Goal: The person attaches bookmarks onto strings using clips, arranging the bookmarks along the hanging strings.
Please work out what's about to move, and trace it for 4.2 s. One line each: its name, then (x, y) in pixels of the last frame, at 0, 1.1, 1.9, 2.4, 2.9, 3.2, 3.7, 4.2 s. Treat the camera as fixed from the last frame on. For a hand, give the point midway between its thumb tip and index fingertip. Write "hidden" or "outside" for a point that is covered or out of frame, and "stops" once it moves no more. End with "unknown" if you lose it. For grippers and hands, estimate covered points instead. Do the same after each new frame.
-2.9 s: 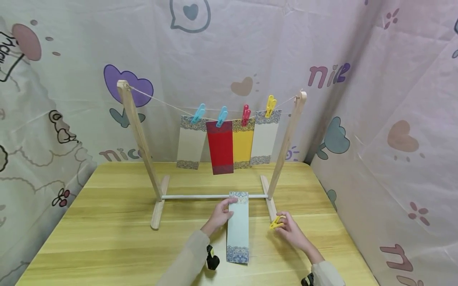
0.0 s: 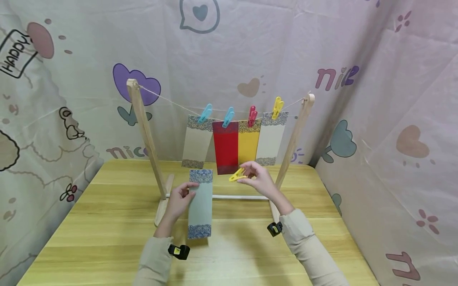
pale blue bookmark with patterned ends: (200, 204) (185, 180) (175, 160) (176, 151) (173, 144) (172, 143) stops
yellow clothespin: (238, 175) (217, 134) (199, 105) (188, 98) (181, 98) (179, 103) (179, 104) (179, 108)
left hand: (191, 190) (173, 167) (159, 147) (160, 137) (158, 130) stops
right hand: (235, 175) (216, 132) (198, 103) (189, 95) (181, 94) (179, 97) (178, 98) (175, 101)

